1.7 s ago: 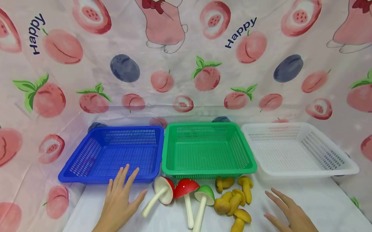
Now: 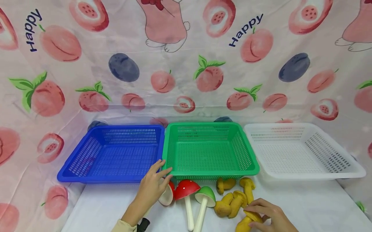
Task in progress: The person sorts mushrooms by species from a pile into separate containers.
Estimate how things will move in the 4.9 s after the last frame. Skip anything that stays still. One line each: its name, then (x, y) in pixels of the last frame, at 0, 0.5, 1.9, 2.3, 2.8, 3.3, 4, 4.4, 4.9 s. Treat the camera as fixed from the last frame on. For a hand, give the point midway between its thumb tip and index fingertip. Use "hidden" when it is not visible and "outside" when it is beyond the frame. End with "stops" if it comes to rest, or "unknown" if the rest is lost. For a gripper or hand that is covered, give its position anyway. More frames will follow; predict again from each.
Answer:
yellow toy mushroom: (248, 222) (260, 208) (278, 169) (282, 163) (281, 163) (278, 168) stops
right hand: (246, 215) (259, 201) (279, 165) (283, 159) (281, 159) (276, 165) (278, 163) (279, 161) (274, 168)

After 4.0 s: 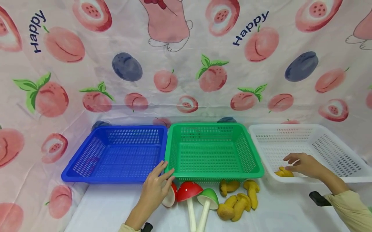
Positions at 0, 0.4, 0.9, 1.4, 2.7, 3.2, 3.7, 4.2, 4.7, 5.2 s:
yellow toy mushroom: (241, 206) (241, 206) (241, 206) (241, 206) (241, 206) (242, 206) (249, 203) (259, 194) (268, 181) (277, 170)
right hand: (283, 165) (285, 164) (279, 171) (270, 182) (242, 201) (241, 204) (249, 198) (261, 189) (271, 177) (279, 167)

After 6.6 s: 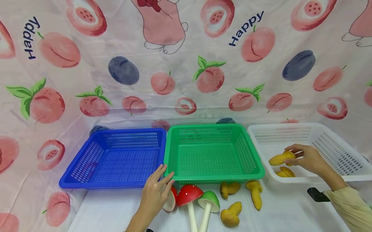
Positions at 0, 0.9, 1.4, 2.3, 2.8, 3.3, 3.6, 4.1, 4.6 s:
yellow toy mushroom: (282, 158) (268, 156) stops
right hand: (284, 156) (279, 159) (281, 159) (275, 167) (264, 180) (248, 195) (243, 200) (235, 207) (233, 211)

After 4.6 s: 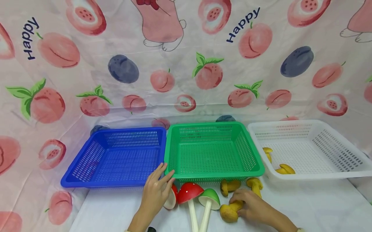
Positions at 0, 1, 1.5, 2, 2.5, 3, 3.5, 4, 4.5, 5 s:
yellow toy mushroom with round cap: (232, 211) (249, 193) (260, 180) (273, 169) (282, 161) (284, 158) (282, 155) (280, 158) (281, 159) (282, 163)
right hand: (233, 209) (251, 191) (264, 178) (277, 170) (286, 162) (288, 158) (286, 158) (284, 160) (286, 162) (287, 159)

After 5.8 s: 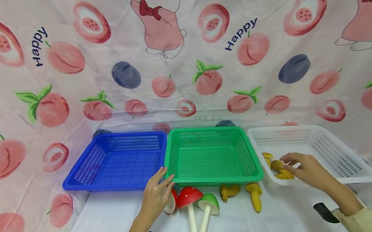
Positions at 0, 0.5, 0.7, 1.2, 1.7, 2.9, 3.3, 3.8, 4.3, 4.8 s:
yellow toy mushroom: (255, 195) (255, 195) (255, 195) (255, 195) (255, 195) (262, 206) (270, 199) (278, 185) (285, 169) (295, 163)
right hand: (280, 164) (273, 172) (270, 175) (263, 182) (259, 186) (260, 192) (268, 186) (278, 172) (286, 158) (298, 153)

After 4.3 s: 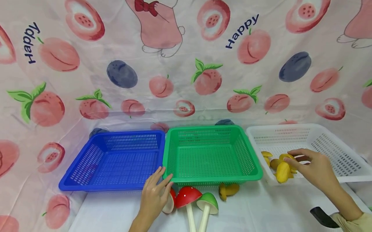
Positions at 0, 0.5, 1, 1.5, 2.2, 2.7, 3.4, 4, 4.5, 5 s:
yellow toy mushroom: (284, 168) (295, 162) (302, 167) (306, 170) (309, 172) stops
right hand: (286, 157) (298, 152) (304, 157) (307, 163) (307, 164) (295, 164) (279, 172) (261, 186) (243, 192) (235, 194)

